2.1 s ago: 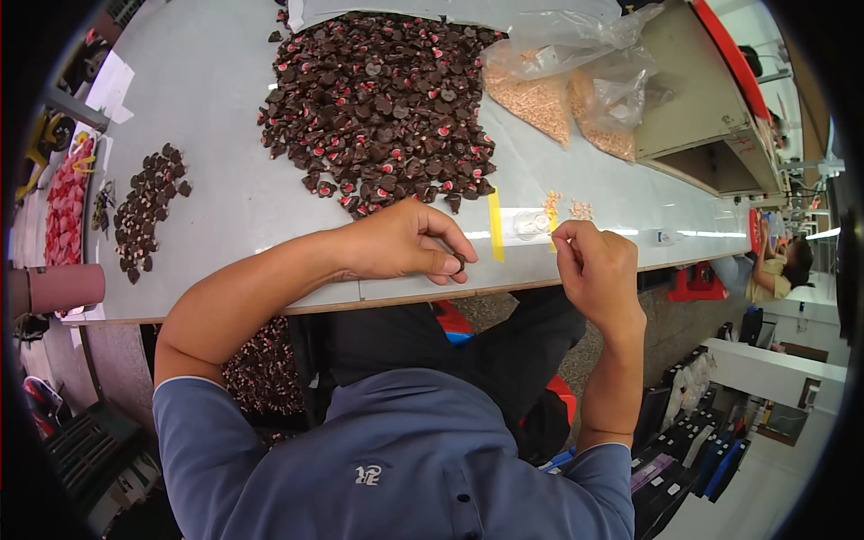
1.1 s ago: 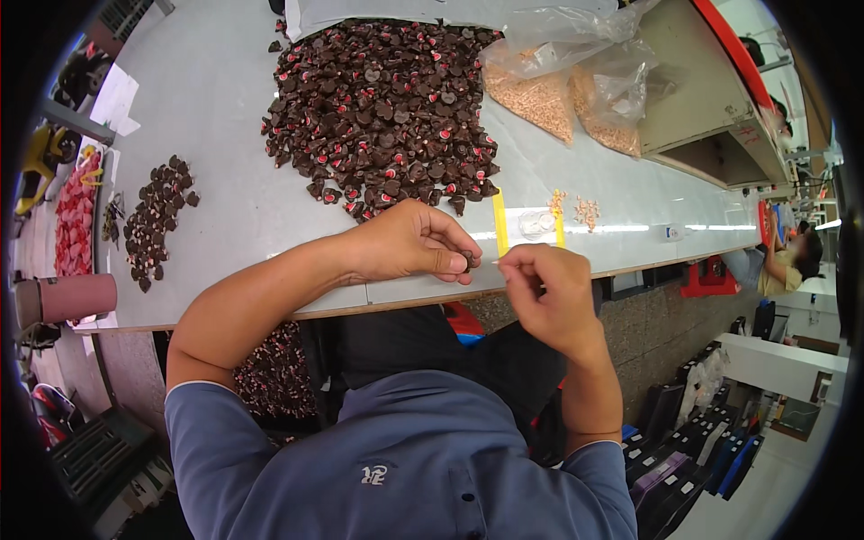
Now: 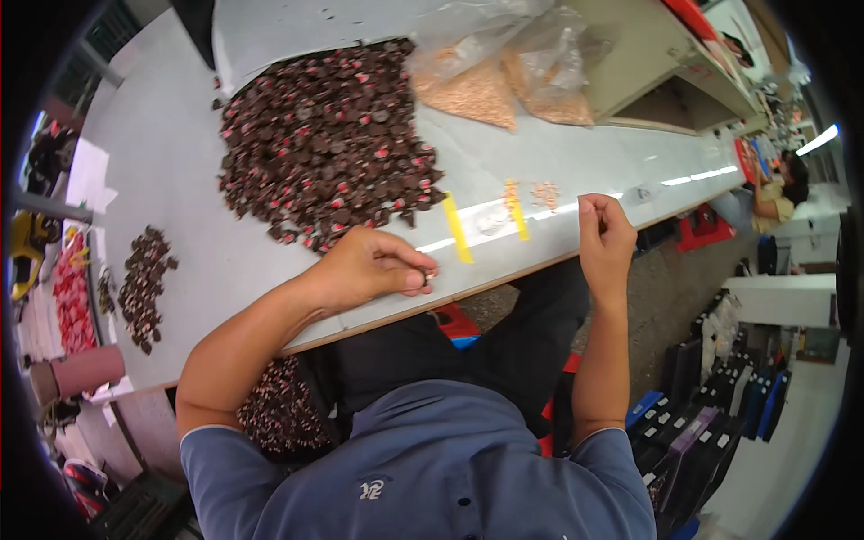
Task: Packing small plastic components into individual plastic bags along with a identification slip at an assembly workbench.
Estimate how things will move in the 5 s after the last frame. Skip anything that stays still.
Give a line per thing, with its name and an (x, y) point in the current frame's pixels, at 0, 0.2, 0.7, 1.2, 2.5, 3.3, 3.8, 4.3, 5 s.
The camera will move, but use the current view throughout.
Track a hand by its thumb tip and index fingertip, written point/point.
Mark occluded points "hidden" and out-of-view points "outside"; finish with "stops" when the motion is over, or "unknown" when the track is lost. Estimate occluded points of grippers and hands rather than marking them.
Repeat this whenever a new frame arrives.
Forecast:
tiny beige plastic peg: hidden hidden (556, 210) (450, 278) (433, 282) (507, 218) (506, 214) (439, 266) hidden
left hand: (420, 281)/(430, 267) (415, 280)/(427, 268) (420, 282)/(431, 270) (430, 280)/(437, 271) (426, 288)/(426, 291) (428, 291)/(440, 280) (428, 274)/(439, 265) (424, 270)/(438, 261) (424, 283)/(432, 279)
right hand: (584, 204)/(580, 203) (575, 212)/(578, 211) (562, 212)/(566, 215) (457, 277)/(465, 279) (442, 285)/(443, 278) (520, 217)/(520, 215) (518, 215)/(518, 213) (451, 265)/(451, 264) (432, 273)/(444, 259)

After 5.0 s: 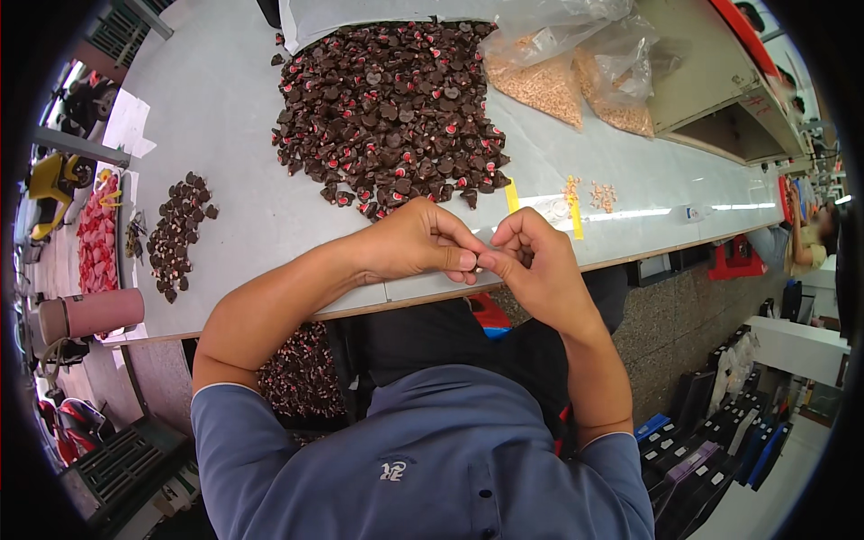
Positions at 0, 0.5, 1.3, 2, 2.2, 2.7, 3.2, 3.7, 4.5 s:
dark brown plastic part: hidden hidden hidden (292, 188) (299, 180) (447, 236) (475, 252) (485, 262) (485, 270)
tiny beige plastic peg: hidden hidden hidden hidden hidden (571, 214) (575, 225) (495, 256) (492, 263)
left hand: (475, 265)/(482, 262) (461, 255)/(472, 247) (211, 190)/(205, 172) (290, 191)/(285, 177) (303, 189)/(295, 174) (451, 253)/(461, 237) (477, 261)/(484, 252) (489, 262)/(487, 263) (489, 270)/(485, 270)
right hand: (484, 256)/(498, 243) (622, 205)/(618, 207) (618, 188)/(617, 192) (621, 190)/(618, 196) (628, 199)/(627, 199) (577, 218)/(580, 214) (584, 223)/(586, 225) (500, 256)/(508, 240) (505, 265)/(507, 259)

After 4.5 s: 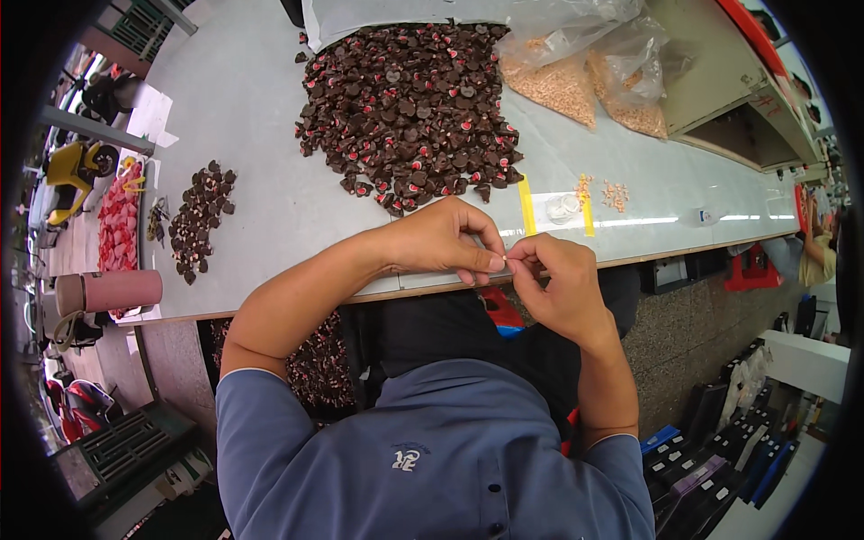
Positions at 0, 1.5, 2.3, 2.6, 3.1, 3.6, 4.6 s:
dark brown plastic part: (498, 265) (508, 246) (505, 243) (503, 244) (491, 248) (494, 249) (503, 249)
tiny beige plastic peg: (505, 258) (577, 212) (511, 242) (511, 244) (497, 251) (500, 252) hidden
tiny beige plastic peg: hidden hidden hidden hidden hidden (620, 207) (508, 243)
left hand: (502, 264)/(498, 264) (504, 250)/(516, 243) (502, 243)/(511, 236) (500, 246)/(511, 237) (490, 248)/(500, 240) (492, 250)/(502, 242) (503, 247)/(502, 248)
right hand: (517, 260)/(519, 254) (588, 215)/(592, 214) (523, 247)/(526, 246) (532, 247)/(535, 244) (628, 213)/(629, 213) (628, 212)/(629, 209) (513, 246)/(518, 236)

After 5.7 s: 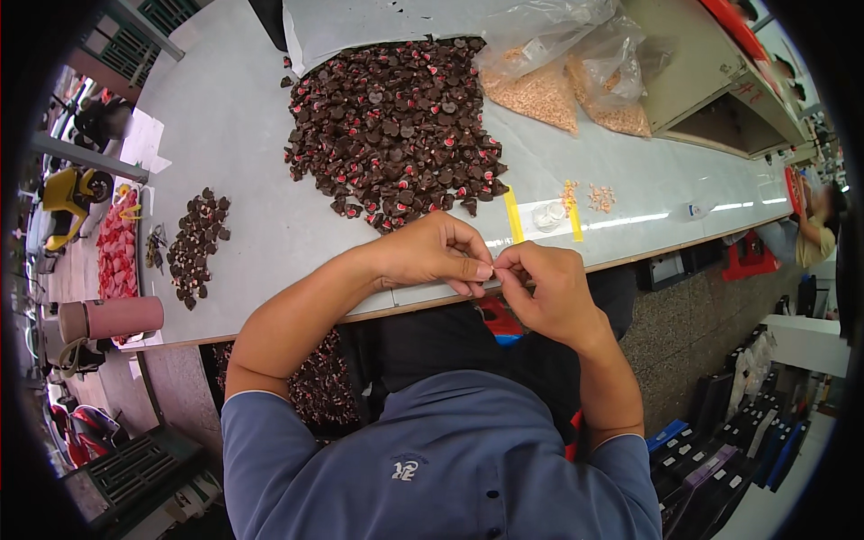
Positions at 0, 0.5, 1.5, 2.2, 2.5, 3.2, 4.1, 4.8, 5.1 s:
dark brown plastic part: (489, 273) (493, 266) (495, 255) (482, 267) (484, 255) hidden hidden hidden hidden
tiny beige plastic peg: (494, 267) (564, 220) (501, 249) hidden hidden hidden hidden hidden hidden
tiny beige plastic peg: hidden hidden hidden hidden hidden hidden hidden (586, 221) (528, 253)
left hand: (489, 272)/(487, 271) (491, 269)/(499, 261) (490, 251)/(500, 247) (485, 263)/(492, 261) (478, 254)/(486, 248) (246, 195)/(232, 176) (396, 227)/(406, 215) (479, 254)/(489, 252) (488, 260)/(494, 260)
right hand: (505, 271)/(507, 264) (572, 223)/(577, 221) (514, 249)/(517, 248) (493, 257)/(504, 246) (595, 212)/(595, 208) (636, 195)/(635, 192) (608, 203)/(608, 201) (590, 223)/(590, 223) (532, 253)/(538, 244)

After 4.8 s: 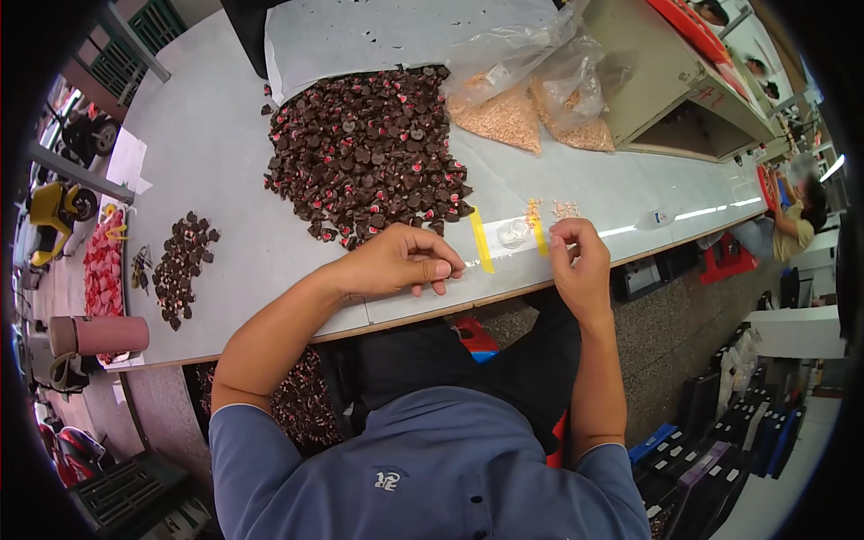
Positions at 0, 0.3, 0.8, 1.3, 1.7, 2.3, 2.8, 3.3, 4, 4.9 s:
dark brown plastic part: (451, 270) (459, 277) (461, 279) (460, 280) (459, 279) (459, 286) (460, 279) (463, 273) (464, 267) (456, 275)
tiny beige plastic peg: (552, 235) (496, 268) (469, 269) (462, 268) (462, 271) (463, 281) (499, 260) (530, 225) (471, 266) (461, 276)
left hand: (450, 271)/(459, 269) (458, 276)/(464, 277) (461, 279)/(462, 282) (461, 279)/(461, 282) (461, 277)/(462, 278) (459, 284)/(458, 287) (463, 278)/(465, 276) (462, 278)/(470, 269) (458, 270)/(466, 263) (454, 275)/(461, 266)
right hand: (556, 236)/(557, 236) (500, 268)/(505, 259) (480, 274)/(473, 259) (475, 273)/(468, 262) (473, 273)/(469, 262) (472, 284)/(475, 278) (510, 261)/(512, 258) (542, 228)/(545, 225) (484, 268)/(486, 264) (592, 219)/(589, 217)

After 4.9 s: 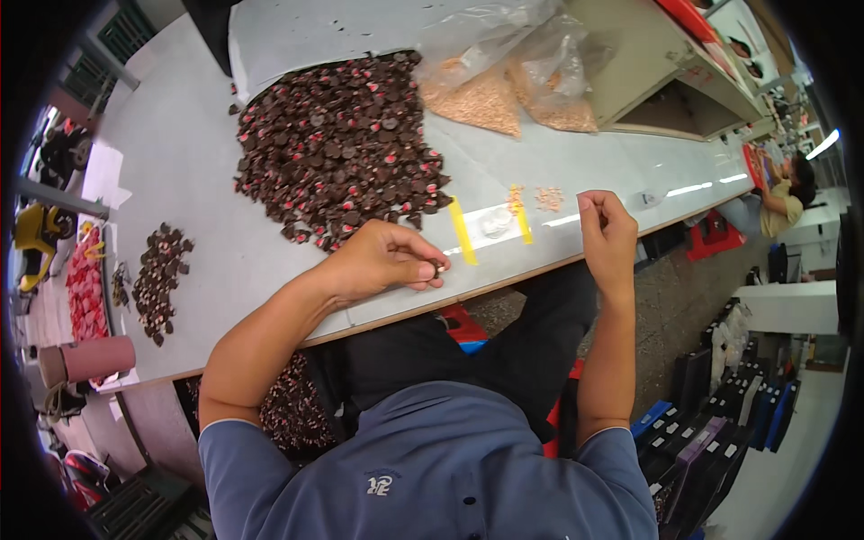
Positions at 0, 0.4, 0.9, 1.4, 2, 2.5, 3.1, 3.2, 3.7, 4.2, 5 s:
tiny beige plastic peg: hidden (556, 210) (515, 239) (446, 272) (444, 270) (443, 275) (514, 220) (513, 218) (496, 233) (448, 260) hidden
left hand: (435, 270)/(443, 259) (431, 273)/(439, 261) (439, 273)/(444, 263) (439, 282)/(440, 278) (438, 274)/(440, 272) (440, 280)/(439, 277) (440, 271)/(448, 262) (440, 267)/(448, 259) (440, 263)/(451, 256) (440, 263)/(449, 258) (422, 267)/(431, 262)
right hand: (578, 205)/(575, 203) (564, 212)/(568, 211) (520, 242)/(525, 234) (452, 276)/(449, 261) (457, 271)/(452, 258) (455, 275)/(457, 270) (523, 224)/(529, 221) (523, 219)/(528, 219) (510, 233)/(513, 232) (458, 262)/(461, 258) (522, 214)/(526, 209)

